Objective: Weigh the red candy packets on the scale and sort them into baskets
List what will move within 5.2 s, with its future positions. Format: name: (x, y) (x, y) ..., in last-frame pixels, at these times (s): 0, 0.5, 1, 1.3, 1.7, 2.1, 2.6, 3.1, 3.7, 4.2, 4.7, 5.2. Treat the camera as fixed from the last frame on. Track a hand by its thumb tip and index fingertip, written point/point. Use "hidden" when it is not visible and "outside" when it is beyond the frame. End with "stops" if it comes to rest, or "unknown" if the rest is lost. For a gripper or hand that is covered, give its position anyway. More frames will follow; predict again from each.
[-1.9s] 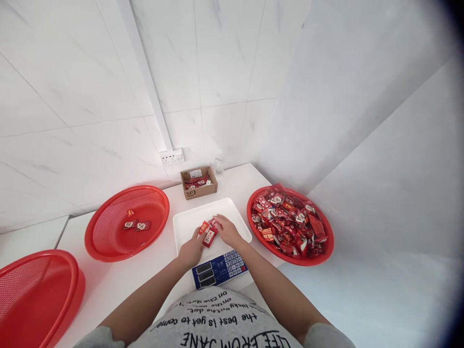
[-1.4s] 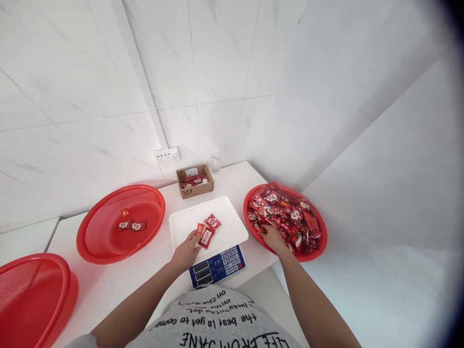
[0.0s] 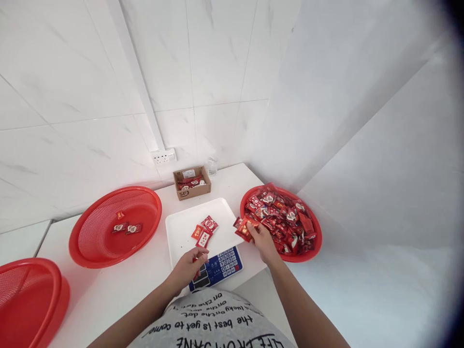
red and white patterned candy packet: (210, 224) (210, 224) (210, 224) (210, 224) (210, 224) (210, 224) (210, 224) (210, 224) (210, 224) (207, 220) (201, 219) (201, 219)
dark red candy packet: (238, 223) (209, 261) (200, 269) (213, 249) (218, 239) (211, 233) stops
bunch of orange-red candy packets: (246, 228) (221, 260) (220, 257) (228, 253) (244, 247) (260, 237) hidden hidden hidden hidden hidden hidden
small orange-red candy packet: hidden hidden hidden hidden hidden hidden hidden hidden hidden hidden (199, 252) (210, 272)
left hand: (208, 254)/(209, 253) (212, 251)/(213, 258) (210, 249)/(211, 253) (213, 243)/(212, 249) (214, 236)/(213, 226) (212, 239)/(213, 228) (217, 232)/(211, 218) (206, 225)/(199, 213) (197, 220)/(195, 213) (213, 229)/(207, 216) (202, 245)/(204, 231) (213, 278)/(212, 250)
right hand: (248, 223)/(246, 226) (219, 257)/(215, 256) (219, 251)/(212, 249) (225, 247)/(222, 249) (244, 240)/(247, 249) (261, 230)/(262, 226) (254, 236)/(253, 234) (254, 236)/(253, 234) (254, 236)/(253, 234) (255, 236)/(253, 234) (254, 237)/(252, 232) (207, 270)/(215, 280)

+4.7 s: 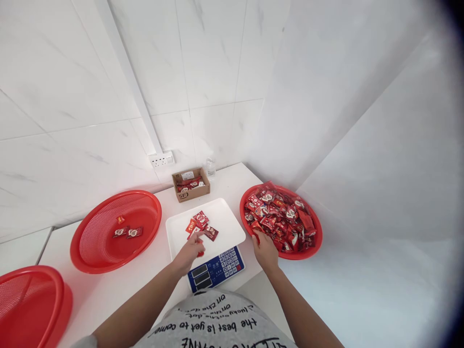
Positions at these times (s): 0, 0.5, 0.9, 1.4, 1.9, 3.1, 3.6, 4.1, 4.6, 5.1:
red plastic mesh basket: (116, 231) (116, 231) (116, 231) (116, 231) (116, 231) (116, 231) (116, 230) (115, 263) (96, 311) outside
red plastic mesh basket: (29, 309) (29, 309) (29, 309) (29, 309) (29, 309) (29, 309) (29, 309) (29, 309) (19, 270) (91, 231)
red candy packet with white label: (201, 237) (201, 237) (201, 237) (201, 237) (196, 235) hidden (190, 239) stops
small orange-red candy packet: (200, 253) (212, 273) (213, 279) (217, 275) (263, 231) hidden hidden hidden hidden hidden
left hand: (202, 246)/(204, 233) (215, 279)/(212, 251) (217, 270)/(214, 274) (216, 269)/(215, 270) (200, 249)/(199, 233) (211, 234)/(212, 224) (147, 232)/(140, 226) (90, 288)/(72, 273) (67, 299)/(72, 284) (64, 281)/(81, 261)
right hand: (254, 236)/(252, 232) (208, 271)/(217, 281) (212, 264)/(219, 280) (217, 261)/(220, 277) (262, 228)/(262, 239) (260, 229)/(260, 239) stops

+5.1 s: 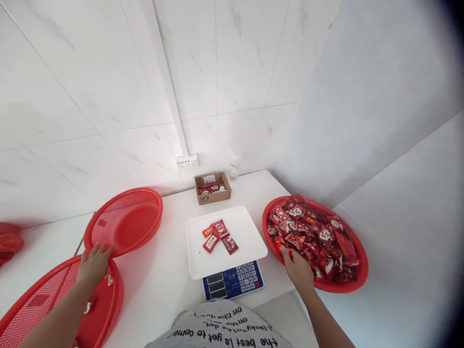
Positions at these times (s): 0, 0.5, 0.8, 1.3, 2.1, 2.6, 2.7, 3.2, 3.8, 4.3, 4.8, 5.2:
red plastic mesh basket: (124, 222) (137, 222) (155, 215) (154, 214) (154, 214) (154, 214) (154, 214) (154, 214) (155, 215) (146, 235) (145, 233) (143, 231)
small orange-red candy packet: (207, 231) (207, 231) (207, 231) (207, 231) (207, 231) (207, 231) (207, 231) (208, 236) (180, 246) (157, 254) stops
red and white patterned candy packet: (220, 229) (220, 229) (220, 229) (221, 228) (214, 217) (162, 220) (152, 243) stops
dark red candy packet: (230, 245) (230, 245) (230, 245) (230, 245) (177, 224) (155, 215) (158, 218) stops
small orange-red candy packet: hidden hidden hidden hidden hidden hidden hidden hidden (281, 245) (240, 240) (221, 232) (221, 232)
left hand: (99, 261)/(113, 246) (155, 242)/(159, 233) (170, 239)/(174, 228) (231, 249)/(226, 227) (214, 217)/(216, 218) (187, 215)/(180, 206) (204, 230)/(201, 219) (209, 235)/(209, 235) (160, 238)/(160, 240) (131, 258)/(132, 255) (170, 262)/(170, 254) (165, 253)/(164, 245)
right hand: (283, 247)/(283, 258) (282, 247)/(283, 258) (282, 247)/(283, 258) (283, 247)/(283, 258) (282, 247)/(283, 258) (281, 247)/(282, 256) (281, 247)/(282, 256) (282, 247)/(282, 257) (284, 247)/(283, 252) (241, 242)/(241, 238) (284, 262)/(284, 255) (286, 253)/(286, 248)

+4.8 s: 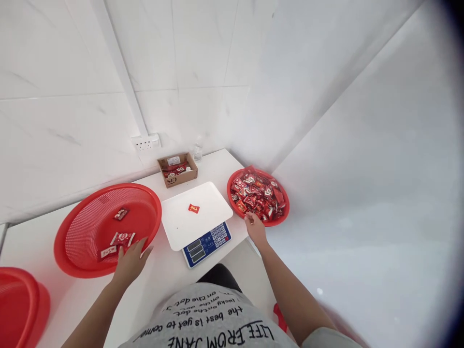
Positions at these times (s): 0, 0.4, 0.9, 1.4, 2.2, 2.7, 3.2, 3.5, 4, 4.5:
red and white patterned candy packet: hidden hidden hidden (247, 207) (210, 225) (188, 220) (189, 218) (189, 217) (189, 215) (189, 213)
small orange-red candy packet: hidden hidden hidden (250, 203) (222, 218) (253, 211) hidden hidden hidden hidden
left hand: (148, 247)/(146, 240) (142, 240)/(138, 233) (192, 229)/(186, 224) (209, 225)/(208, 222) (214, 224)/(214, 224) (190, 219)/(188, 220) (187, 217)/(184, 213) (200, 220)/(198, 208) (200, 218)/(200, 207) (200, 223)/(197, 211)
right hand: (246, 217)/(245, 213) (246, 212)/(245, 208) (250, 213)/(243, 210) (251, 203)/(249, 200) (222, 220)/(218, 220) (252, 213)/(252, 206) (253, 216)/(249, 214) (253, 216)/(248, 215) (253, 217)/(248, 214) (238, 203)/(237, 197)

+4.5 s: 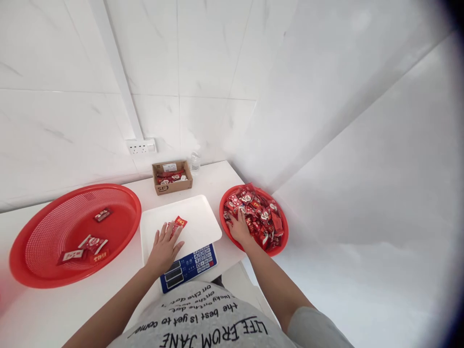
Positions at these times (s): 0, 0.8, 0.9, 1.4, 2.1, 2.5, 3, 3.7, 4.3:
long red candy packet with round logo: hidden hidden hidden (235, 218) (187, 233) (184, 233) (182, 237) stops
right hand: (229, 222)/(230, 215) (226, 218)/(225, 210) (226, 217)/(226, 208) (234, 218)/(232, 216) (195, 246)/(191, 232) (189, 242)/(183, 232) (190, 234)/(184, 230) (188, 243)/(181, 237) (189, 244)/(181, 238)

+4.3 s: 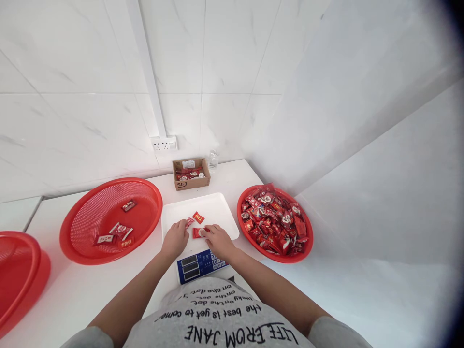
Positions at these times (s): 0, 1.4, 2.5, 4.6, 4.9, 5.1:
red candy packet with white spots: hidden (244, 207) (241, 214) (208, 216) stops
left hand: (184, 230)/(188, 225) (205, 227)/(205, 214) (200, 252)/(200, 235) unknown
right hand: (207, 240)/(199, 233) (242, 213)/(239, 206) (244, 217)/(239, 215) (252, 237)/(249, 232) (252, 233)/(251, 228) (250, 229)/(251, 218)

